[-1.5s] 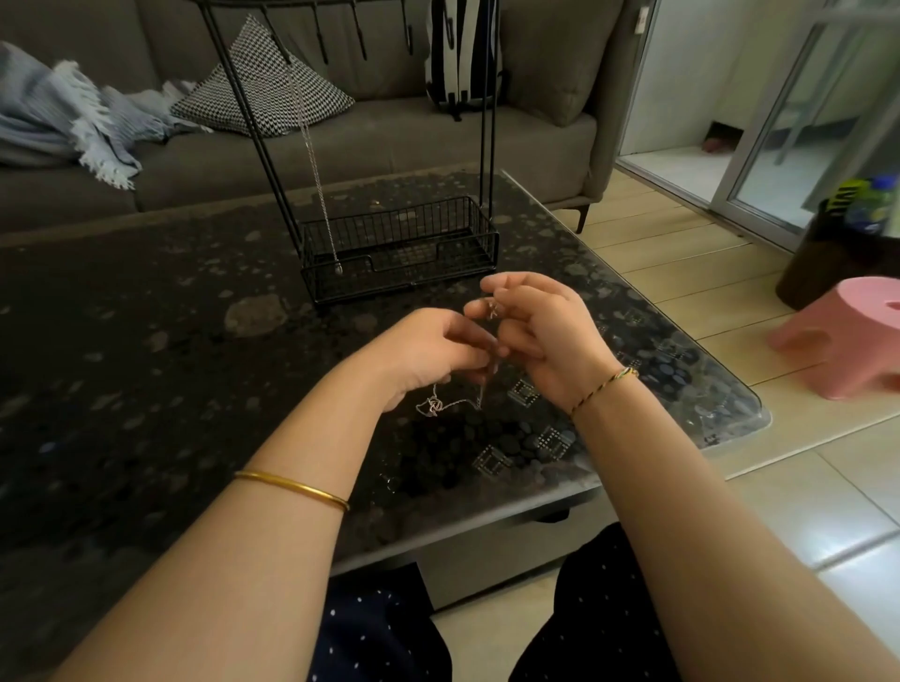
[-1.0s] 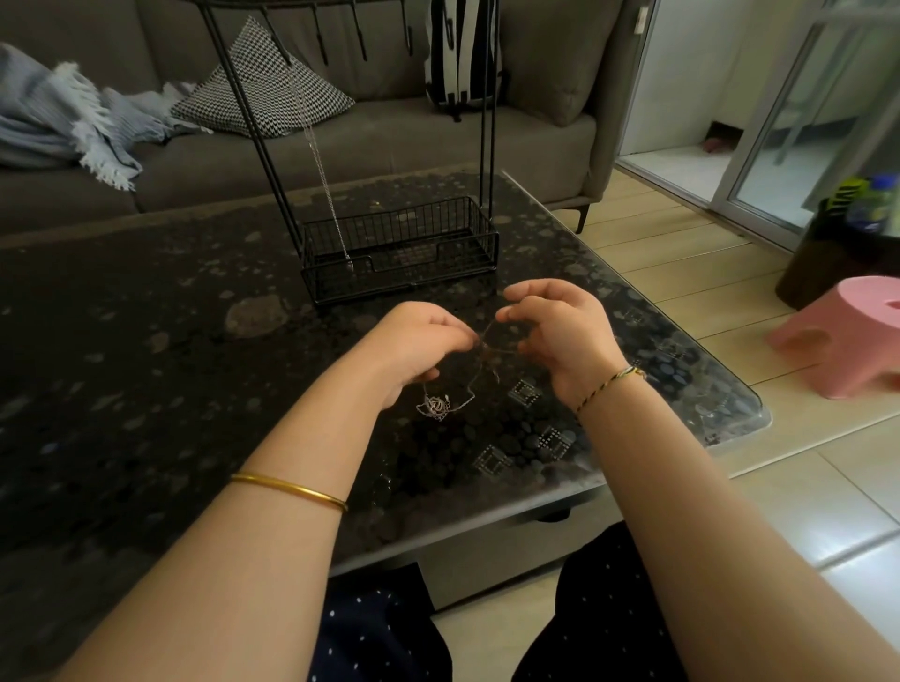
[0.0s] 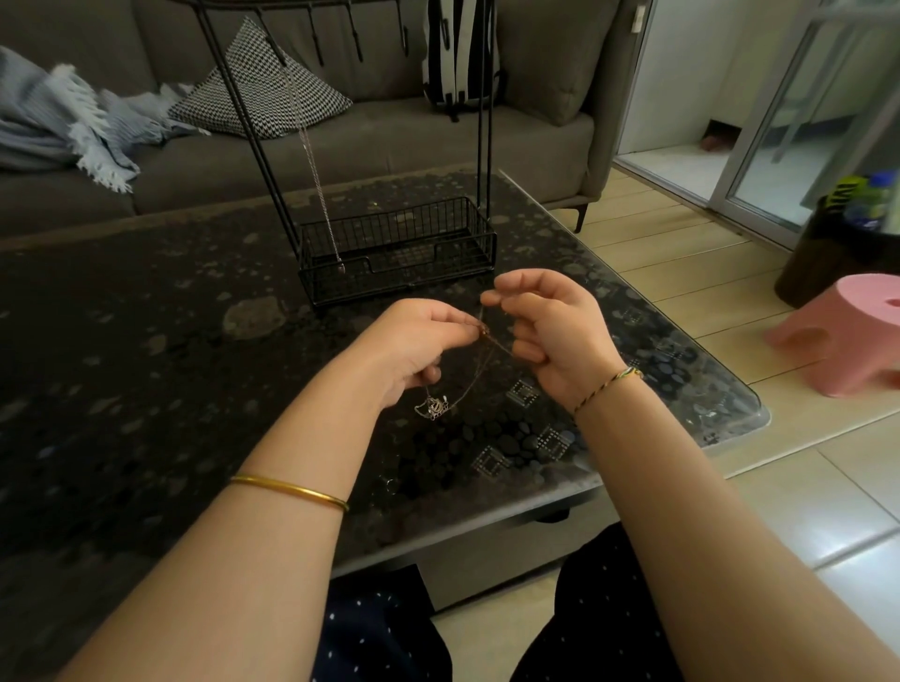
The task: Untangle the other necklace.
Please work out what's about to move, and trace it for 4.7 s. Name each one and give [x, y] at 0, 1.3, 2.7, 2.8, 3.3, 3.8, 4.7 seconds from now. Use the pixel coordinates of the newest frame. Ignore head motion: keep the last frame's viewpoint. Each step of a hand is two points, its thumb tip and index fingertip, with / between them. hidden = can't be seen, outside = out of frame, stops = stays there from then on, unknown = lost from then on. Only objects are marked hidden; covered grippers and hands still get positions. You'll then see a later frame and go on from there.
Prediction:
tangled thin chain necklace with pendant: [477, 367] [460, 370] [460, 364] [457, 364] [458, 364] [473, 365] [472, 366]
left hand: [474, 333]/[484, 331] [466, 314]/[473, 327] [455, 310]/[462, 309] [457, 312]/[465, 313] [450, 303]/[462, 305] [434, 304]/[446, 309] [393, 337]/[406, 338]
right hand: [506, 306]/[498, 285] [473, 313]/[470, 324] [472, 319]/[476, 321] [476, 317]/[483, 319] [494, 303]/[496, 299] [499, 304]/[489, 311] [577, 293]/[564, 287]

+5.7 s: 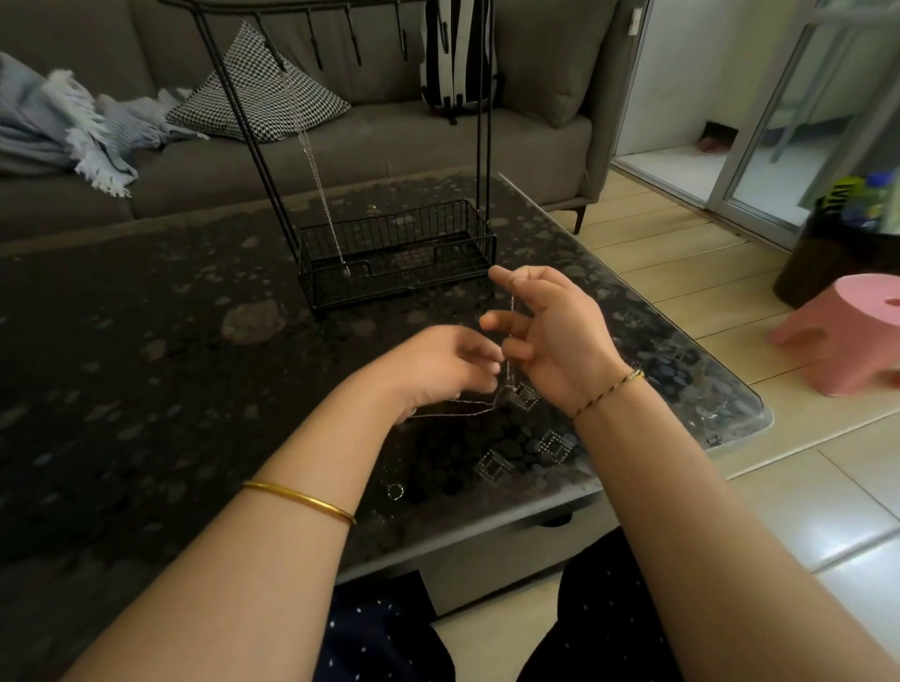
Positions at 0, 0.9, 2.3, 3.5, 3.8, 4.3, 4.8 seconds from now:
tangled thin chain necklace with pendant: [498, 394] [482, 364] [476, 358] [477, 355] [475, 361] [464, 370] [460, 366]
left hand: [494, 385]/[509, 361] [480, 351]/[489, 354] [448, 325]/[467, 336] [434, 314]/[445, 314] [434, 303]/[443, 308] [437, 301]/[440, 298] [423, 294]/[434, 297]
right hand: [510, 286]/[514, 288] [535, 310]/[532, 302] [498, 326]/[496, 335] [507, 314]/[507, 322] [507, 316]/[500, 324] [495, 309]/[490, 317] [485, 327]/[469, 345]

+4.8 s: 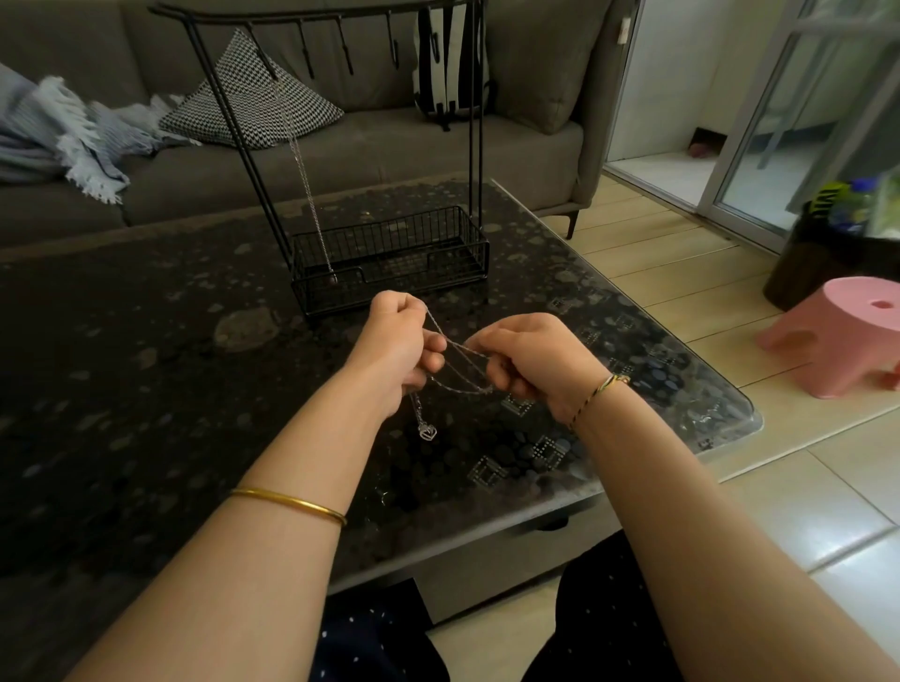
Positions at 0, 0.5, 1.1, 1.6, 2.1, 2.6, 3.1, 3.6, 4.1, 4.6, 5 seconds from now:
tangled thin chain necklace with pendant: [453, 373] [442, 375] [453, 356] [460, 364] [442, 370] [453, 383] [441, 400] [443, 395] [432, 388] [429, 384] [441, 383]
left hand: [416, 300]/[427, 303] [403, 289]/[417, 296] [387, 315]/[400, 321] [389, 340]/[384, 331] [373, 365]/[374, 354] [361, 370]/[366, 371] [384, 378]/[398, 370] [475, 357]/[484, 337] [452, 327]/[464, 319] [439, 323]/[454, 310] [459, 322]/[463, 322]
right hand: [478, 333]/[462, 351] [465, 341]/[461, 359] [528, 319]/[516, 329] [524, 324]/[515, 323] [565, 305]/[545, 308] [575, 299]/[562, 310] [530, 302]/[517, 315] [490, 302]/[479, 317] [470, 327]/[463, 330] [467, 317]/[471, 330] [475, 312]/[470, 321]

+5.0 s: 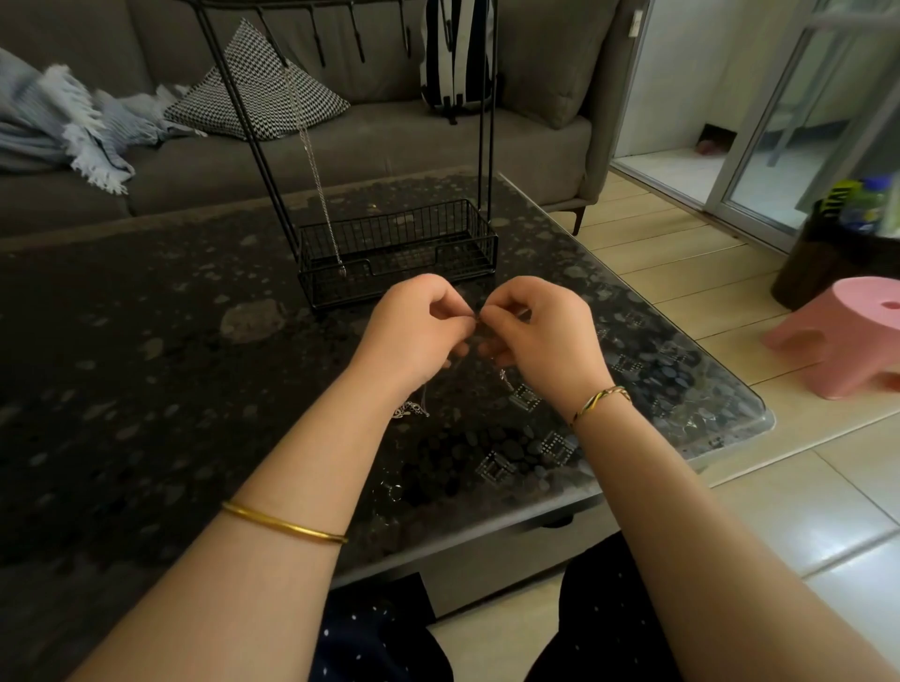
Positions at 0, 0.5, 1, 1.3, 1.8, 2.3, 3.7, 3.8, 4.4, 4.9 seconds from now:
tangled thin chain necklace with pendant: [450, 377] [444, 377] [444, 362] [448, 368] [473, 370] [466, 376] [465, 383] stops
left hand: [469, 315]/[473, 315] [471, 314]/[475, 313] [462, 305]/[468, 301] [462, 305]/[468, 293] [471, 310]/[474, 311] [462, 301]/[466, 306] [468, 304]/[478, 304] [468, 302]/[477, 302] [469, 303]/[480, 301] [469, 303]/[467, 312]
right hand: [486, 306]/[480, 315] [485, 301]/[477, 314] [478, 315]/[473, 326] [473, 326]/[465, 342] [480, 300]/[478, 312] [484, 303]/[475, 324] [483, 318]/[475, 324] stops

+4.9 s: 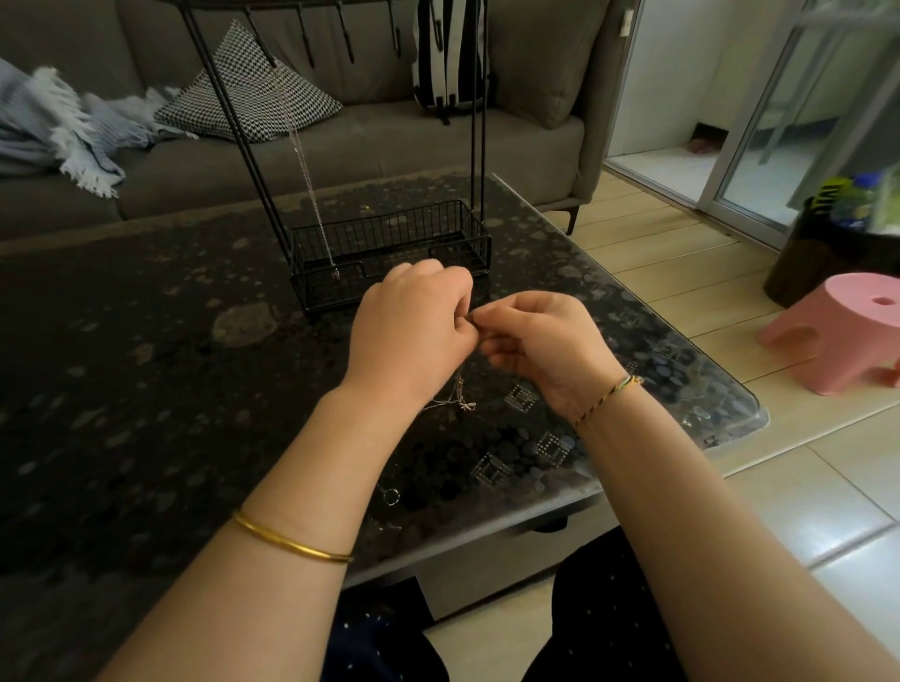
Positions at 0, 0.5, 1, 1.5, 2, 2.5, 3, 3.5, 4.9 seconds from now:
tangled thin chain necklace with pendant: [458, 385] [452, 359] [446, 358] [456, 348] [473, 337] [460, 330] [450, 337] [443, 348] [483, 349]
left hand: [462, 304]/[460, 314] [439, 301]/[442, 305] [441, 309]/[451, 306] [438, 297]/[448, 324] [410, 272]/[434, 290] [394, 280]/[423, 302] [381, 285]/[426, 306] [388, 292]/[419, 312] [467, 345]/[469, 336]
right hand: [473, 314]/[470, 321] [494, 303]/[488, 309] [499, 291]/[490, 292] [537, 271]/[522, 271] [521, 283]/[511, 287] [531, 271]/[520, 273] [507, 300]/[495, 305] [491, 324]/[473, 313] [519, 292]/[506, 294]

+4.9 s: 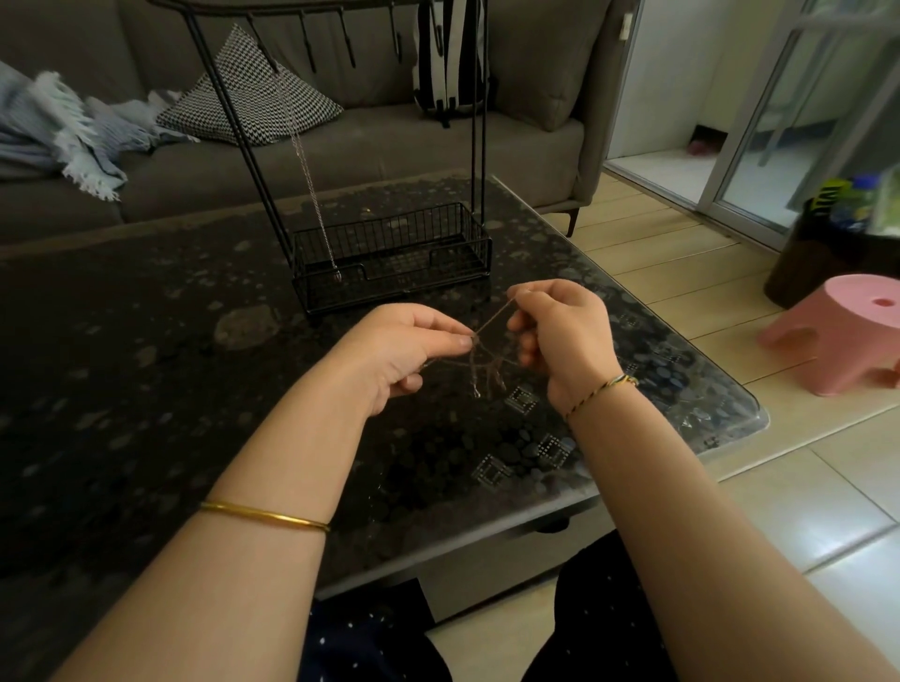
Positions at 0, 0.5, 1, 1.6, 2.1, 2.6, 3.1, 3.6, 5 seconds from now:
tangled thin chain necklace with pendant: [484, 352] [461, 355] [459, 365] [456, 358] [450, 345] [442, 340] [423, 332] [447, 391] [480, 390]
left hand: [468, 347]/[470, 339] [459, 316]/[460, 333] [453, 315]/[455, 329] [443, 308]/[450, 330] [441, 320]/[444, 340] [383, 321]/[395, 329] [354, 334]/[371, 339] [411, 355]/[404, 340] [466, 327]/[480, 312]
right hand: [519, 295]/[507, 297] [517, 331]/[490, 332] [446, 335]/[449, 322] [477, 311]/[482, 313] [521, 276]/[520, 276] [519, 300]/[522, 293] [556, 280]/[546, 283] [503, 312]/[497, 292] [485, 317]/[476, 323]

